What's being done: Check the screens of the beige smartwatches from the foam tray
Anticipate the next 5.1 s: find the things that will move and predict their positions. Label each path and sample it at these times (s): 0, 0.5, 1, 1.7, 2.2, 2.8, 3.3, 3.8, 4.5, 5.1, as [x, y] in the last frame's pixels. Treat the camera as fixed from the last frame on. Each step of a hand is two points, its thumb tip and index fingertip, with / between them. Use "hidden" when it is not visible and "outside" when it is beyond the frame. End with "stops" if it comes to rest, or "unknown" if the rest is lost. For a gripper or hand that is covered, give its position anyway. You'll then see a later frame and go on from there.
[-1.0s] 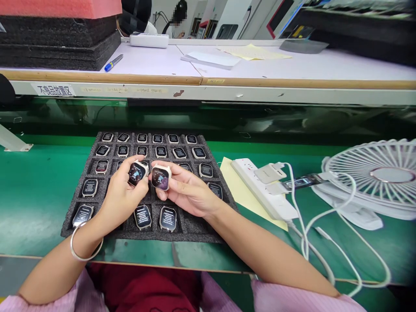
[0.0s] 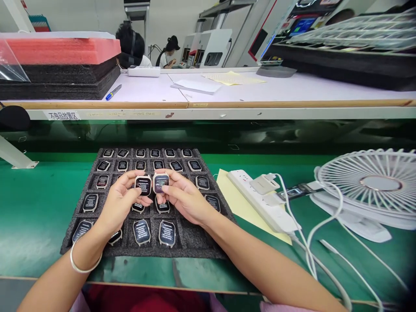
beige smartwatch: [143, 185] [144, 187] [144, 187] [147, 191] [145, 189] [145, 188] outside [113, 183] [136, 174] [139, 177]
beige smartwatch: [161, 184] [161, 185] [161, 185] [163, 186] [162, 187] [161, 186] [153, 191] [184, 259] [158, 171] [158, 172]
left hand: [145, 187]/[144, 174] [146, 188]/[144, 176] [149, 191]/[146, 175] [145, 189]/[148, 180] [145, 189]/[147, 179] [149, 190]/[146, 177] [159, 276]/[141, 201] [136, 195]/[123, 157] [144, 181]/[136, 159] [144, 185]/[139, 161]
right hand: [161, 188]/[155, 174] [161, 187]/[155, 175] [159, 193]/[156, 175] [160, 187]/[157, 178] [162, 191]/[157, 178] [162, 191]/[157, 176] [151, 207]/[147, 180] [158, 238]/[152, 211] [164, 166]/[155, 160] [161, 182]/[155, 161]

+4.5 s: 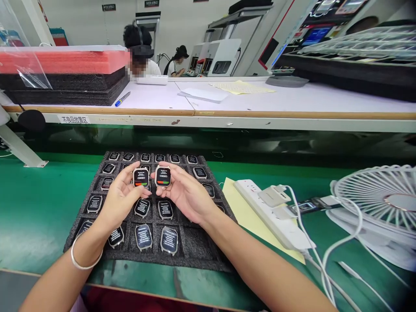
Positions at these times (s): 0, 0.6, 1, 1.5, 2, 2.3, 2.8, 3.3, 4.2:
right hand: [169, 171]/[160, 165] [165, 187]/[161, 166] [166, 188]/[160, 167] [167, 189]/[160, 166] [167, 189]/[160, 166] [166, 188]/[159, 167] [162, 187]/[156, 168] [162, 182]/[159, 170] [168, 170]/[160, 166]

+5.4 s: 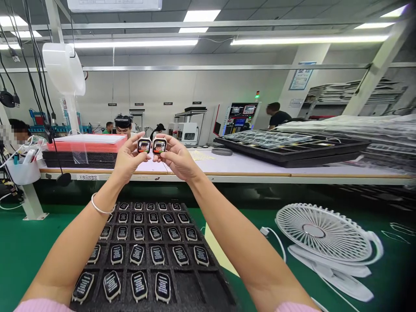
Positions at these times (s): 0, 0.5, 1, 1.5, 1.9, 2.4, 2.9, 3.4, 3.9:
beige smartwatch: [144, 146] [146, 187] [143, 224] [145, 226] [145, 225] [141, 226] [146, 223] [172, 229] [196, 303]
beige smartwatch: [159, 146] [161, 187] [157, 224] [159, 226] [158, 225] [160, 224] [164, 223] [185, 227] [222, 283]
left hand: [150, 155]/[145, 134] [153, 194]/[148, 175] [150, 227]/[147, 214] [149, 226]/[148, 215] [147, 227]/[146, 214] [143, 225]/[141, 215] [149, 217]/[149, 214] [178, 239]/[176, 225] outside/[197, 282]
right hand: [163, 156]/[157, 137] [162, 195]/[158, 178] [158, 227]/[152, 216] [158, 228]/[154, 218] [159, 231]/[155, 217] [162, 228]/[158, 217] [161, 220]/[159, 217] [187, 237]/[181, 220] [230, 294]/[212, 271]

